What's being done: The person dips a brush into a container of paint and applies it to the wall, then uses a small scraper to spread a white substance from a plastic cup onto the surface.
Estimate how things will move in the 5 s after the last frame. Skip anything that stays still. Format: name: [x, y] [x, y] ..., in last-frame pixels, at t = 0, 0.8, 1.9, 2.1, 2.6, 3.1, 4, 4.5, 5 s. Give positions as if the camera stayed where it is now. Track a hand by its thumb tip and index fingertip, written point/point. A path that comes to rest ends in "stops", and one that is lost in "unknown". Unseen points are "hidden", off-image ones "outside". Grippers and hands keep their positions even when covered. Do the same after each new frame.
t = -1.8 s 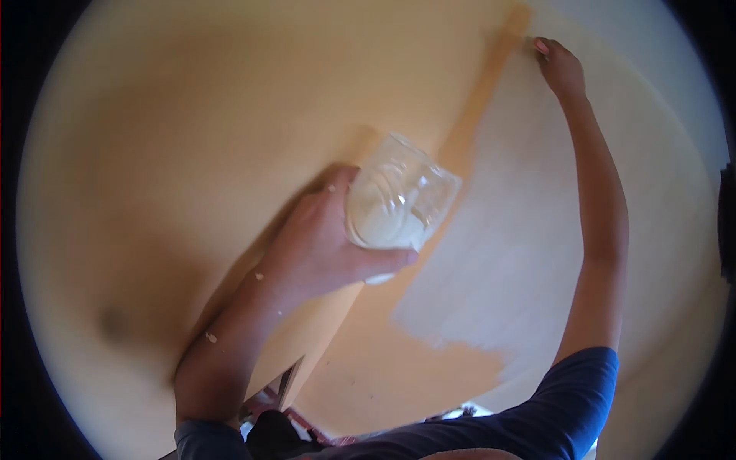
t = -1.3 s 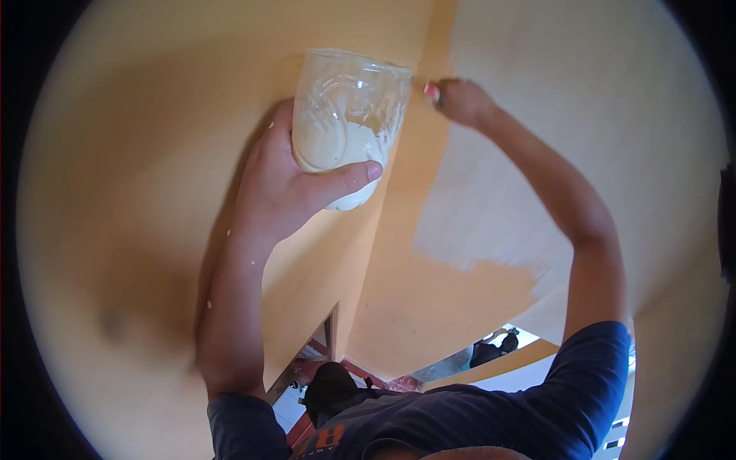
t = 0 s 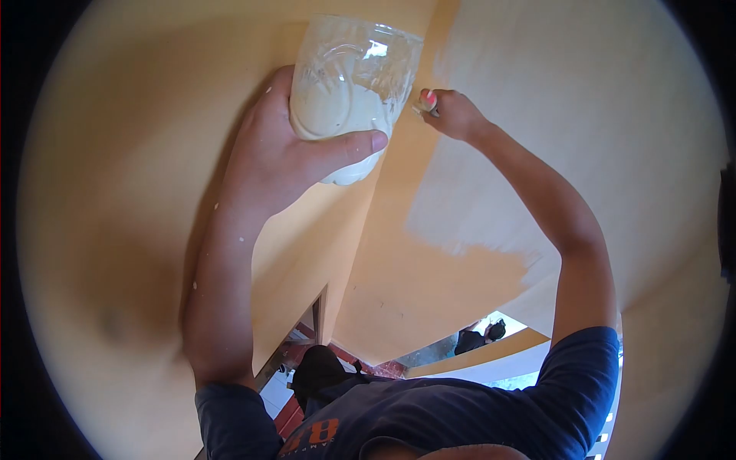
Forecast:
clear plastic paint cup: [352, 97] [342, 103] [342, 109] [350, 102] [351, 108] [331, 106] [358, 92] [341, 92] [339, 96]
paintbrush with red-tipped handle: [425, 102] [438, 98] [419, 144] [414, 153] [399, 234] [405, 329] [389, 326] [384, 328] [407, 320]
left hand: [375, 136]/[354, 91] [371, 141]/[358, 104] [369, 134]/[351, 82] [375, 138]/[361, 84] [381, 148]/[367, 105] [345, 153]/[312, 101] [379, 142]/[357, 70] [351, 138]/[317, 64] [346, 146]/[331, 74]
right hand: [430, 109]/[429, 98] [439, 104]/[437, 91] [429, 145]/[418, 136] [421, 154]/[413, 141] [399, 238]/[398, 231] [410, 322]/[406, 323] [395, 319]/[391, 321] [391, 320]/[385, 323] [416, 316]/[410, 314]

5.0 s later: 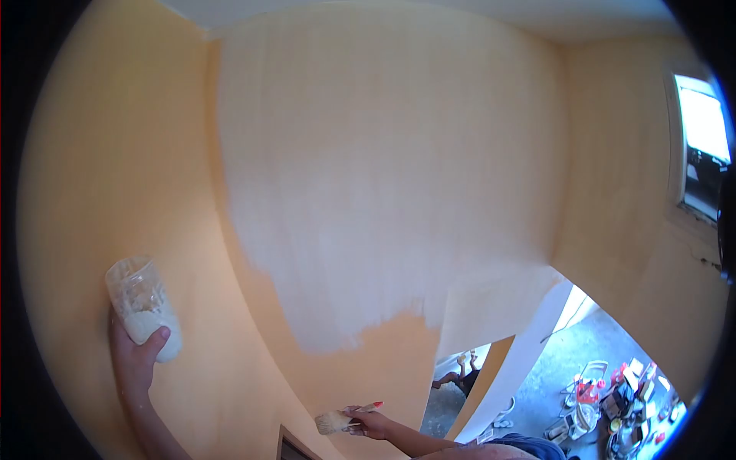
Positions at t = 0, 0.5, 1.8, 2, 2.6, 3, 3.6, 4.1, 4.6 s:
clear plastic paint cup: [144, 307] [143, 307] [151, 343] [150, 345] [158, 355] [156, 356] [145, 342] [145, 324] [133, 313]
paintbrush with red-tipped handle: [344, 419] [353, 415] [255, 316] [254, 294] [260, 316] [240, 263] [237, 245] [245, 244] [264, 320]
right hand: [348, 411]/[344, 413] [356, 408]/[352, 412] [259, 310]/[255, 306] [259, 296]/[254, 291] [266, 308]/[257, 304] [249, 265]/[240, 261] [245, 246]/[234, 241] [251, 252]/[246, 242] [272, 320]/[265, 315]

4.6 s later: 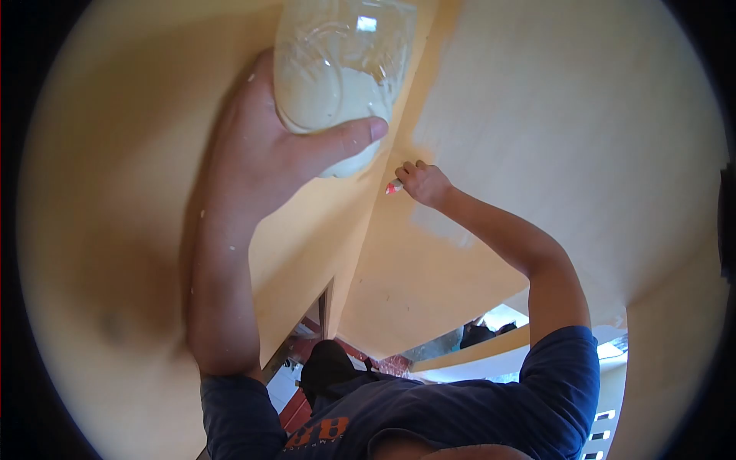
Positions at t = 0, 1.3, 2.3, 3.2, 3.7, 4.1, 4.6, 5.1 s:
clear plastic paint cup: [339, 78] [348, 74] [346, 84] [343, 103] [358, 90] [374, 117] [402, 141] [398, 170]
paintbrush with red-tipped handle: [403, 177] [413, 130] outside [426, 104] [402, 285] [410, 333] [402, 321] [410, 305]
left hand: [375, 124]/[354, 62] [383, 117]/[357, 62] [373, 135]/[326, 69] [376, 135]/[357, 78] [388, 130]/[367, 82] [395, 169]/[383, 114] [401, 209]/[400, 141] [392, 231]/[397, 167]
right hand: [412, 180]/[407, 172] [419, 139]/[416, 127] outside [435, 111]/[429, 101] [403, 285]/[402, 283] [408, 329]/[413, 332] [406, 317]/[404, 317] [419, 300]/[415, 296]

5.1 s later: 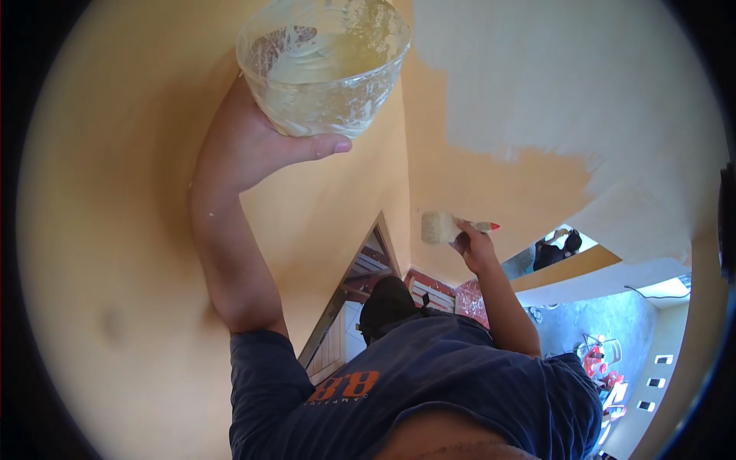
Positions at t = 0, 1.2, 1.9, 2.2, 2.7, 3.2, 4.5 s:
clear plastic paint cup: [323, 67] [376, 123] [372, 140] [369, 138] [382, 130] [382, 108] [381, 104]
paintbrush with red-tipped handle: [453, 228] [486, 134] [427, 137] [413, 143] [461, 103] [483, 58] [476, 76]
left hand: [340, 140]/[327, 64] [352, 166]/[375, 83] [360, 168]/[376, 84] [365, 170]/[375, 86] [363, 164]/[378, 83] [362, 169]/[367, 70] [366, 162]/[365, 77]
right hand: [461, 221]/[458, 217] [507, 184]/[530, 110] [420, 166]/[436, 130] [430, 168]/[416, 129] [439, 130]/[473, 58] [492, 79]/[511, 30] [500, 86]/[496, 62]

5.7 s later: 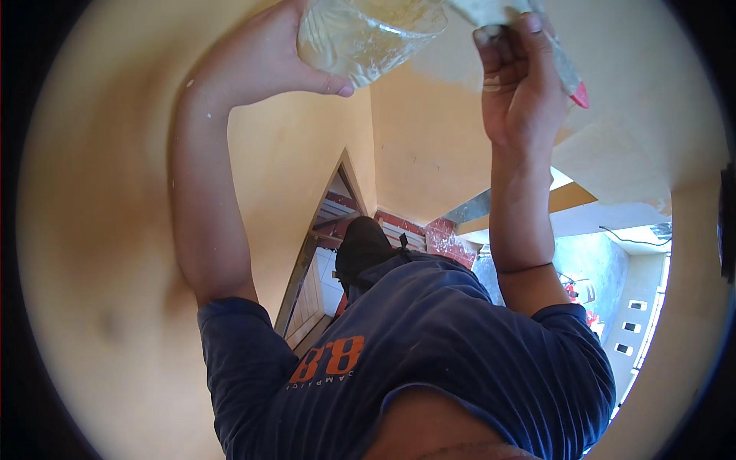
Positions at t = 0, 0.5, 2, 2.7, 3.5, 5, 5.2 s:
clear plastic paint cup: [368, 34] [388, 48] [409, 67] [413, 63] [414, 58] [414, 56] [401, 31]
paintbrush with red-tipped handle: [523, 23] [491, 36] [525, 9] outside [519, 23] [519, 40] [533, 39]
left hand: [347, 86]/[348, 3] [366, 101]/[376, 11] [375, 118]/[400, 39] [377, 119]/[403, 36] [380, 118]/[406, 40] [379, 122]/[411, 34] [377, 112]/[401, 14]
right hand: [529, 22]/[515, 3] [526, 60]/[524, 36] [560, 34]/[554, 2] outside [561, 38]/[551, 11] [560, 58]/[538, 36] [568, 71]/[550, 51]

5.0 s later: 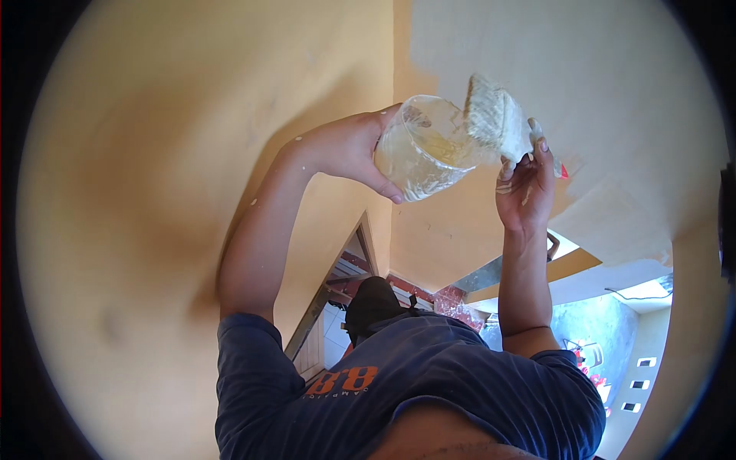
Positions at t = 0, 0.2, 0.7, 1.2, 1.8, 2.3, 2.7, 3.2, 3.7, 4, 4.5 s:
clear plastic paint cup: [425, 148] [416, 131] [374, 106] [328, 81] [247, 22] [248, 29] [248, 36] [266, 62] [264, 53] [274, 54] [284, 60]
paintbrush with red-tipped handle: [512, 130] [525, 126] [529, 198] [508, 202] [473, 137] [417, 77] [400, 128] [398, 70] [406, 95] [415, 113] hidden
left hand: [395, 201]/[425, 128] [393, 194]/[417, 116] [401, 94]/[363, 43] [373, 56]/[328, 11] [293, 36]/[248, 10] [292, 44]/[255, 10] [299, 47]/[266, 16] [304, 52]/[276, 25] [311, 58]/[294, 27] [324, 52]/[310, 21] [317, 67]/[305, 42]
right hand: [544, 143]/[528, 124] [553, 152]/[539, 136] [543, 214]/[538, 208] [522, 216]/[518, 209] [475, 139]/[479, 128] [418, 88]/[408, 68] [407, 131]/[399, 118] [405, 75]/[399, 64] [410, 102]/[398, 88] [420, 121]/[410, 108] [412, 85]/[407, 76]

